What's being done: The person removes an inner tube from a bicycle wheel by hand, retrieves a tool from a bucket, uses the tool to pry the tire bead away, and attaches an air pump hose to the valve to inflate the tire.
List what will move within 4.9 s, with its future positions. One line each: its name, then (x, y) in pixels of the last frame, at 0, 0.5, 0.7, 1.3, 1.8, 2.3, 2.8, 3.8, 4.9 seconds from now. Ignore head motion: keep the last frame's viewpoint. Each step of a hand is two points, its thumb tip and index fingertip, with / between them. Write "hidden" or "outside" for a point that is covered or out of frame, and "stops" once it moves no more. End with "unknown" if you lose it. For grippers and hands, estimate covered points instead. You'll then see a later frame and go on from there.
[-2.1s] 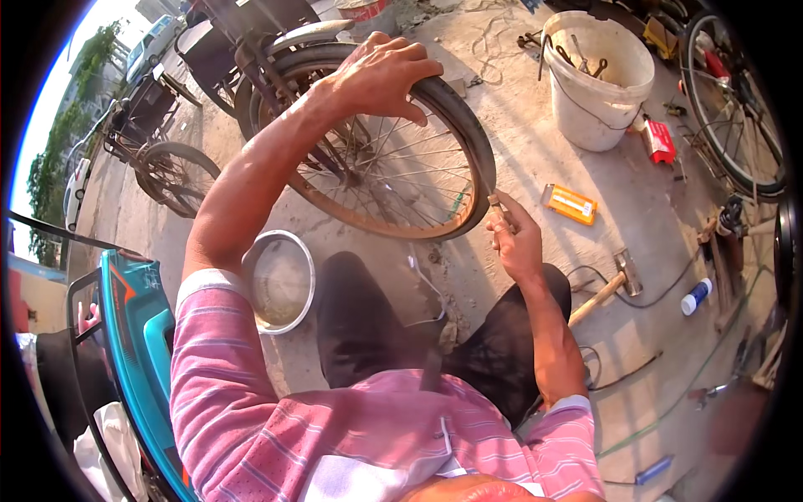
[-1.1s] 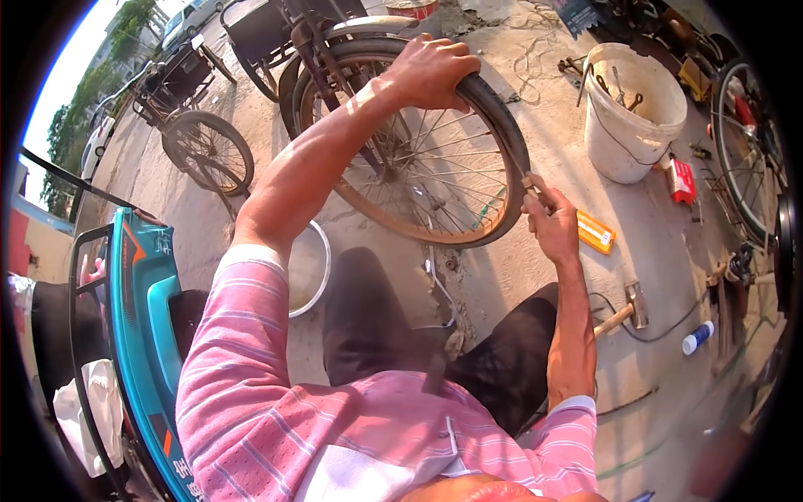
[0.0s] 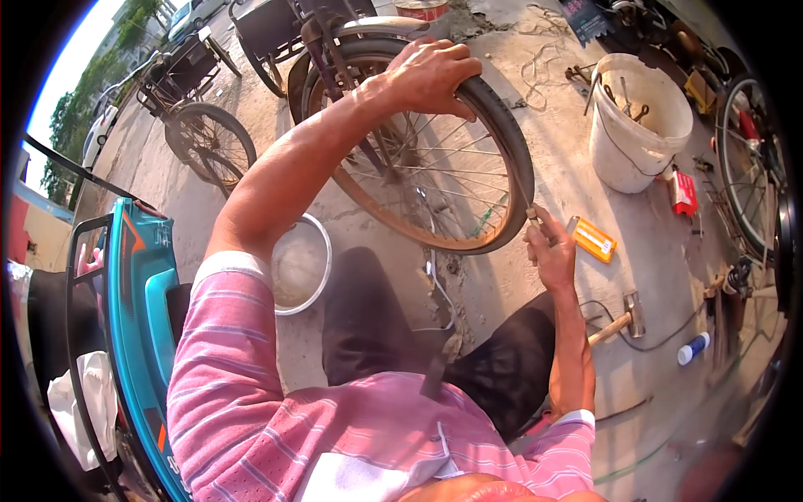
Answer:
tricycle front wheel with tire: (417, 148) (421, 148) (415, 147) (419, 145) (418, 143) (416, 142) (417, 149) (441, 155) (423, 153)
wooden-handled screwdriver: (532, 216) (522, 203) (519, 207) (518, 186) (537, 170) (529, 190) (530, 205) (532, 234) (542, 196)
left hand: (467, 109)/(475, 72) (474, 107)/(475, 68) (475, 115)/(478, 77) (478, 111)/(479, 74) (484, 115)/(488, 81) (504, 131)/(508, 102) (465, 106)/(468, 76) (495, 132)/(486, 104) (487, 113)/(482, 85)
right hand: (531, 228)/(534, 206) (515, 216)/(521, 195) (517, 218)/(523, 199) (512, 199)/(518, 179) (540, 187)/(537, 163) (522, 201)/(532, 182) (531, 218)/(530, 200) (533, 245)/(531, 248) (540, 209)/(542, 212)

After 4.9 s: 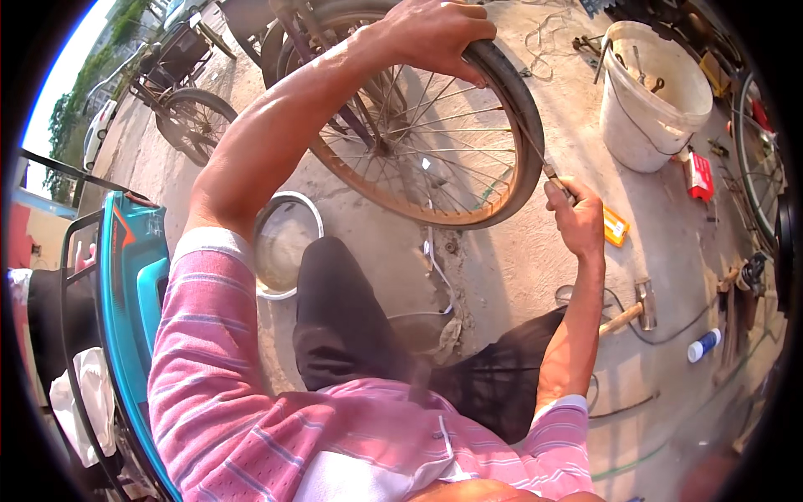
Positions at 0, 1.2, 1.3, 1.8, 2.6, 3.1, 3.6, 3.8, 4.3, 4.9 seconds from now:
tricycle front wheel with tire: (404, 120) (401, 118) (420, 110) (455, 140) (443, 137) (391, 115) (370, 115) (367, 110) (375, 110) (382, 108)
wooden-handled screwdriver: (548, 171) (522, 157) (539, 162) (520, 166) (518, 170) (524, 194) (513, 184) (514, 189) (517, 198) (511, 194)
left hand: (478, 72)/(472, 40) (481, 76)/(472, 43) (498, 83)/(498, 48) (464, 78)/(485, 47) (451, 78)/(475, 41) (454, 92)/(475, 48) (435, 80)/(449, 39) (444, 78)/(450, 41) (458, 85)/(450, 49) (471, 79)/(459, 47)
right hand: (546, 185)/(548, 189) (516, 168)/(512, 172) (533, 173)/(526, 176) (517, 182)/(518, 182) (513, 187)/(519, 187) (516, 206)/(522, 222) (515, 198)/(519, 216) (516, 203)/(522, 223) (517, 213)/(521, 236) (507, 202)/(504, 225)

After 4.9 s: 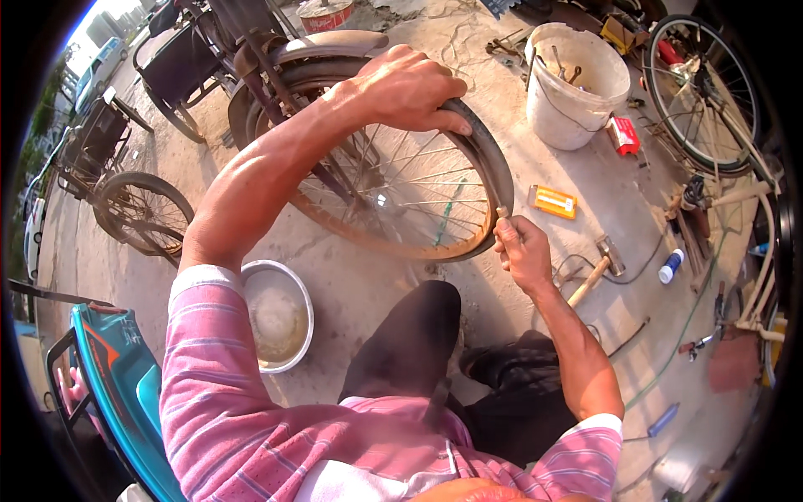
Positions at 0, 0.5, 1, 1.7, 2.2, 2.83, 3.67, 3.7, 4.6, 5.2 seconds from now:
tricycle front wheel with tire: (383, 166) (404, 164) (405, 185) (394, 193) (410, 174) (395, 170) (395, 168) (396, 167) (418, 174) (435, 182)
wooden-handled screwdriver: (503, 213) (505, 223) (490, 214) (506, 189) (608, 241) (509, 263) hidden hidden hidden hidden
left hand: (463, 129)/(441, 98) (486, 136)/(463, 103) (426, 121)/(434, 97) (430, 130)/(453, 96) (449, 153)/(475, 121) (445, 152)/(470, 119) (433, 145)/(446, 109) (433, 146)/(447, 109) (444, 179)/(473, 142) (457, 188)/(469, 155)
right hand: (499, 220)/(497, 238) (500, 230)/(494, 247) (483, 223)/(482, 234) (500, 210)/(504, 214) (607, 253)/(601, 266) (520, 222)/(516, 224) (489, 185)/(474, 192) (491, 185)/(474, 193) (494, 209)/(474, 212) (492, 221)/(488, 215)

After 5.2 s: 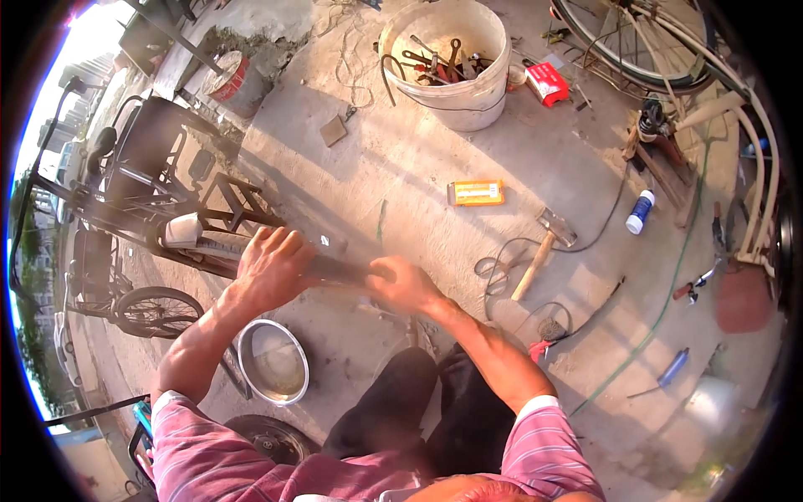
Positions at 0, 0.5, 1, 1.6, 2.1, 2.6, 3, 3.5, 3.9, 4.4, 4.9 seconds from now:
tricycle front wheel with tire: (307, 270) (282, 274) (282, 273) (268, 259) (268, 259) (268, 259) (268, 259) (268, 259) (268, 259) (268, 259) (262, 264)
long metal pry bar: hidden hidden hidden (414, 15) (414, 15) (419, 28) outside outside outside (448, 234) (511, 294)
left hand: (311, 282)/(309, 254) (332, 300)/(341, 288) (341, 298)/(350, 286) (333, 210)/(335, 217) (403, 60)/(400, 66) (417, 43)/(414, 48) (443, 13)/(445, 16) outside (317, 79)/(310, 100) (290, 327)/(306, 339) (281, 356)/(276, 354)
right hand: (367, 280)/(377, 261) (558, 424)/(554, 430) (594, 390)/(589, 393) (489, 30)/(501, 23) (485, 38)/(481, 29) (487, 37)/(479, 26) (485, 39)/(480, 26) (485, 44)/(489, 40) outside (461, 295)/(489, 301) (510, 280)/(509, 309)

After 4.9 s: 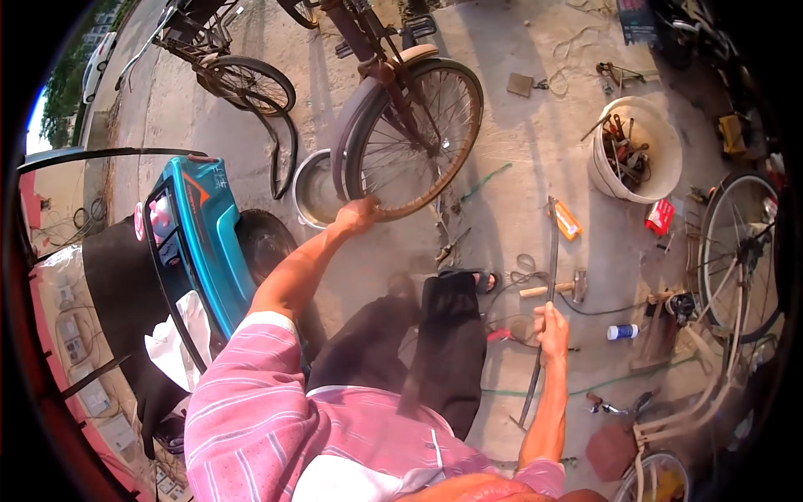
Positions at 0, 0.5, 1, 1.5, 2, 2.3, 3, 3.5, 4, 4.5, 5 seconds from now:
tricycle front wheel with tire: (412, 138) (422, 131) (447, 119) (440, 130) stops
long metal pry bar: (548, 311) (506, 231) (525, 200) (525, 208) (521, 206) (526, 210) (527, 213) (520, 207) (514, 203) (523, 200) (521, 194)
left hand: (382, 214)/(375, 207) (367, 206)/(361, 190) (387, 177)/(381, 161) (472, 183)/(480, 173) (483, 183)/(484, 162) (488, 186)/(492, 165) (488, 175)/(494, 158) (500, 194)/(506, 181) (487, 177)/(494, 167) (498, 183)/(500, 164) (506, 185)/(502, 159)
right hand: (551, 304)/(536, 312) (503, 223)/(495, 229) (527, 185)/(527, 180) (505, 199)/(508, 192) (499, 204)/(503, 198) (503, 203)/(506, 196) (505, 209)/(513, 195) (499, 203)/(507, 193) (497, 201)/(505, 188) (501, 193)/(509, 183) (504, 191)/(511, 184)

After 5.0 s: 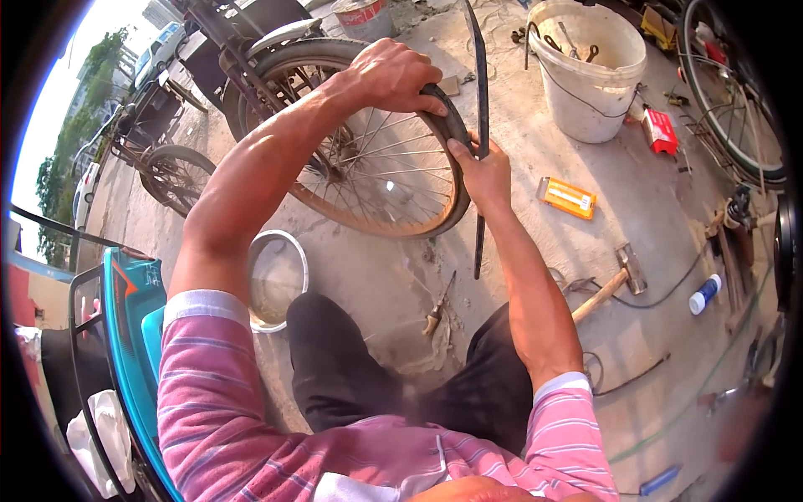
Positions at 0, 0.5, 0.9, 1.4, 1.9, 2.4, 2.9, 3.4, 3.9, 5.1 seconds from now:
tricycle front wheel with tire: (354, 144) (351, 141) (345, 138) (339, 140) (336, 140) (317, 146) (310, 144) (325, 138) (334, 139) (335, 139)
long metal pry bar: (483, 144) (510, 196) (507, 202) (515, 203) (448, 243) (471, 239) (437, 226) (477, 185) (461, 221) (475, 190)
left hand: (443, 112)/(419, 85) (438, 104)/(415, 80) (435, 96)/(407, 76) (443, 104)/(421, 83) (447, 132)/(433, 103) (359, 109)/(365, 80) (357, 102)/(353, 78) (367, 90)/(361, 69) (394, 113)/(391, 86) (396, 104)/(394, 80)
right hand: (453, 143)/(462, 138) (515, 201)/(515, 223) (508, 208)/(515, 238) (508, 205)/(524, 244) (438, 235)/(425, 257) (462, 249)/(461, 275) (434, 229)/(423, 262) (476, 188)/(484, 232) (461, 222)/(451, 255) (477, 196)/(476, 235)

